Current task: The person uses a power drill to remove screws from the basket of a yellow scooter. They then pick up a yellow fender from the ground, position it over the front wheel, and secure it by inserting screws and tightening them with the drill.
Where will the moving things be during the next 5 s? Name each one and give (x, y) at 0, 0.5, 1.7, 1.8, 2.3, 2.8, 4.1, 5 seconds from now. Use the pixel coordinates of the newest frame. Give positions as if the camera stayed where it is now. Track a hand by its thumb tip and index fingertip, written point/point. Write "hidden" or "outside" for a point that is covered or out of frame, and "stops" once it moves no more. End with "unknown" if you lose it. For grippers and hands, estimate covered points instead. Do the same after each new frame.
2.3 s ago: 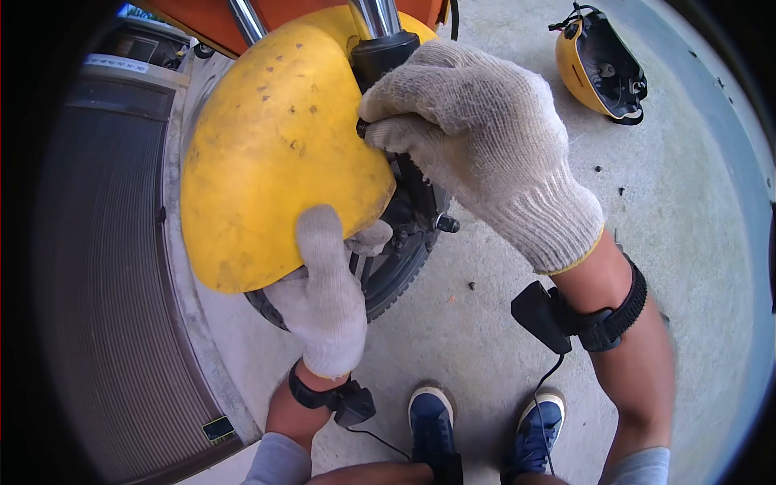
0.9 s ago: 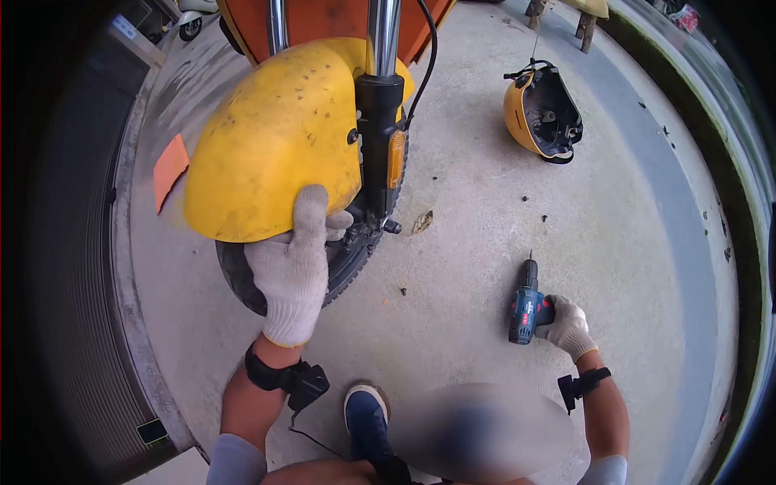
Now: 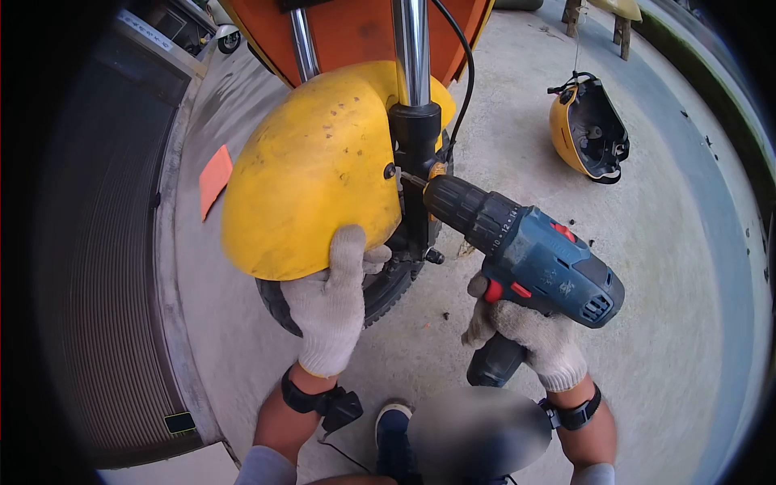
blue cordless power drill: (533, 258) (527, 255) (568, 298) (599, 337) (581, 404) (569, 409) stops
yellow front fender: (318, 170) (317, 168) (318, 173) (318, 173) (318, 173) (318, 173) (318, 173) (433, 146)
black scooter front wheel: (376, 273) (376, 273) (376, 273) (376, 273) (395, 312) (483, 300) (452, 228) (441, 227)
left hand: (354, 227)/(351, 217) (351, 224)/(347, 217) (322, 297)/(339, 293) (245, 305)/(258, 286) (367, 354)/(359, 287) (498, 342)/(498, 295) (422, 325)/(431, 326) (344, 151)/(364, 172)
right hand: (495, 309)/(484, 278) (481, 305)/(472, 285) (516, 336)/(512, 297) (552, 358)/(550, 330) (584, 418)/(598, 400) (605, 290)/(604, 279) (581, 295)/(581, 290) (494, 253)/(577, 169)

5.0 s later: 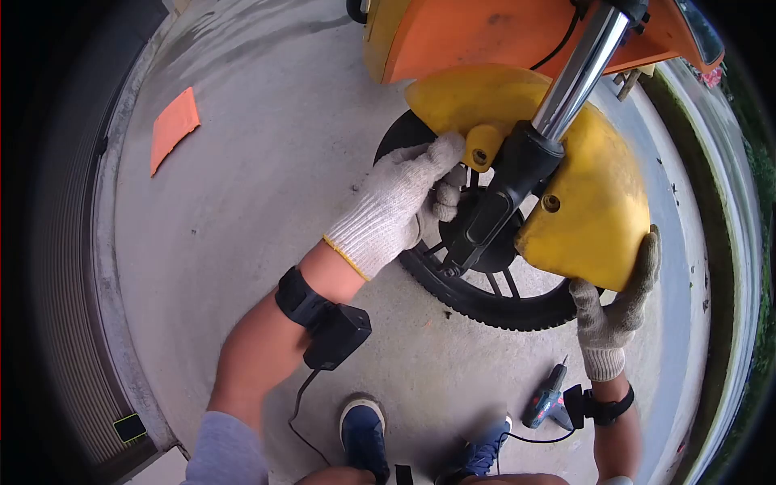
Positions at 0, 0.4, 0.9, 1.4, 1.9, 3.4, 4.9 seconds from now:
blue cordless power drill: (546, 399) (546, 399) (544, 402) (543, 400) (538, 442) (516, 391) (510, 370)
yellow front fender: (580, 182) (584, 191) (577, 204) (577, 204) (577, 204) (577, 204) (591, 195)
small black screw: hidden hidden hidden hidden hidden (538, 236) (558, 213)
left hand: (456, 136)/(456, 164) (455, 132)/(453, 158) (408, 159)/(415, 166) (369, 196)/(359, 204) (460, 243)/(474, 260) (534, 245)/(542, 257) (523, 269)/(529, 262)
right hand: (574, 276)/(653, 234) (610, 292)/(651, 246) (546, 429)/(565, 394) (539, 416)/(557, 396) (512, 466)/(519, 426) (482, 416)/(504, 373) (470, 391)/(495, 350)

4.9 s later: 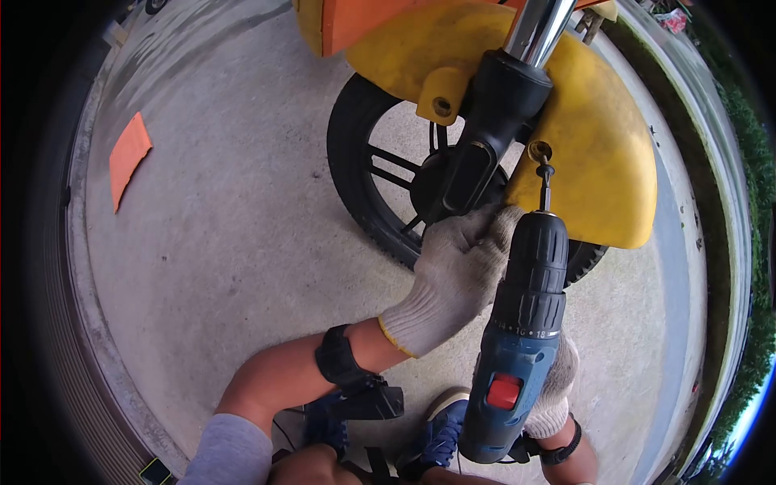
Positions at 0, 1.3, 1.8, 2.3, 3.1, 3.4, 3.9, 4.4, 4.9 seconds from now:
blue cordless power drill: (519, 352) (506, 334) (498, 330) (491, 307) (497, 405) (486, 399) (482, 400) (469, 400) (452, 377)
small black screw: (544, 165) (540, 154) (539, 152) (529, 157) (540, 152) stops
small black screw: hidden hidden hidden hidden (389, 264) (359, 252) (359, 270) (358, 265) (396, 186)
left hand: (515, 234)/(522, 225) (497, 238)/(519, 228) (498, 244)/(518, 234) (491, 229)/(508, 225) (389, 277)/(422, 234) (355, 263)/(368, 199) (338, 272)/(374, 248) (337, 259)/(375, 254) (384, 167)/(408, 190)
right hand: (477, 381)/(497, 329) (480, 366)/(478, 320) (434, 376)/(470, 330) (481, 373)/(472, 338) (463, 466)/(463, 394) (459, 449)/(445, 389) (453, 434)/(434, 398) (447, 434)/(434, 391) (417, 430)/(424, 376)

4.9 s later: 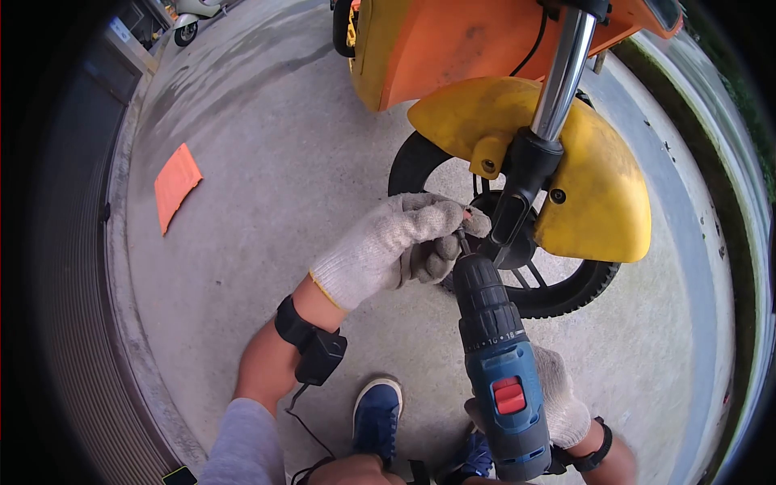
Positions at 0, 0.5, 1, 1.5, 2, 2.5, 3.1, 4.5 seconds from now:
blue cordless power drill: (501, 370) (454, 315) (445, 295) (454, 291) (439, 283) (422, 271) (421, 268) (484, 303)
yellow front fender: (590, 176) (590, 176) (594, 178) (594, 180) (596, 181) (598, 184) (597, 183) (455, 178)
small black screw: (461, 227) (482, 181) (484, 167) stops
left hand: (454, 213)/(467, 229) (472, 166)/(480, 184) (472, 164)/(466, 187) (471, 156)/(478, 176) (466, 154)/(470, 175) (466, 153)/(469, 172) (461, 153)/(460, 176) (421, 356)/(448, 357)
right hand: (474, 415)/(480, 370) (437, 347)/(453, 305) (430, 316)/(435, 286) (396, 335)/(419, 289) (385, 324)/(408, 287) (385, 316)/(413, 278) (379, 311)/(415, 276) (491, 338)/(460, 299)

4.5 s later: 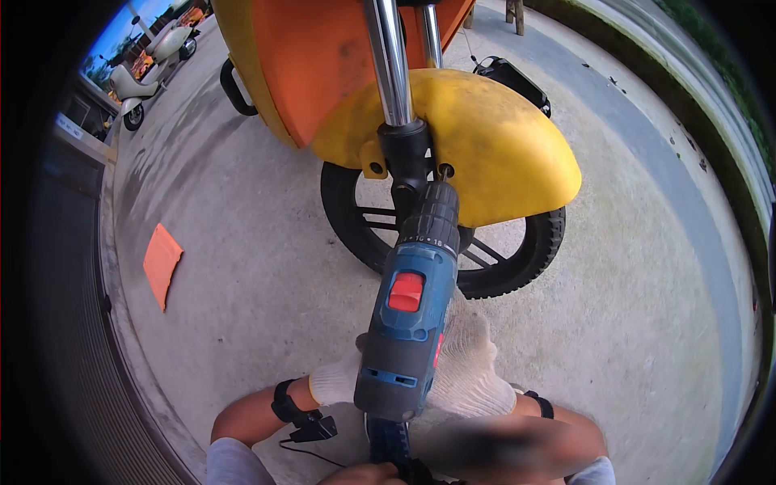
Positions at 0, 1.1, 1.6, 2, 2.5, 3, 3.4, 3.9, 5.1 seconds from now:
blue cordless power drill: (415, 295) (565, 380) (603, 378) (592, 276) (537, 222) (535, 227) (531, 224) (542, 214) (539, 216)
black scooter front wheel: (449, 224) (449, 224) (432, 311) (371, 280) (365, 293) (363, 294) (372, 288) (376, 288) (373, 294)
left hand: (392, 358)/(422, 353) (526, 288)/(501, 235) (451, 352)/(469, 288) (322, 291)/(360, 310) (288, 288)/(330, 329) (291, 288)/(330, 330) (304, 278)/(347, 320) (313, 292)/(358, 311) (313, 279)/(355, 311)
right hand: (421, 325)/(399, 296) (546, 415)/(551, 381) (577, 413)/(577, 377) (588, 317)/(543, 293) (542, 255)/(495, 256) (536, 261)/(491, 264) (533, 259)/(495, 269) (544, 246)/(510, 251) (547, 251)/(508, 259)

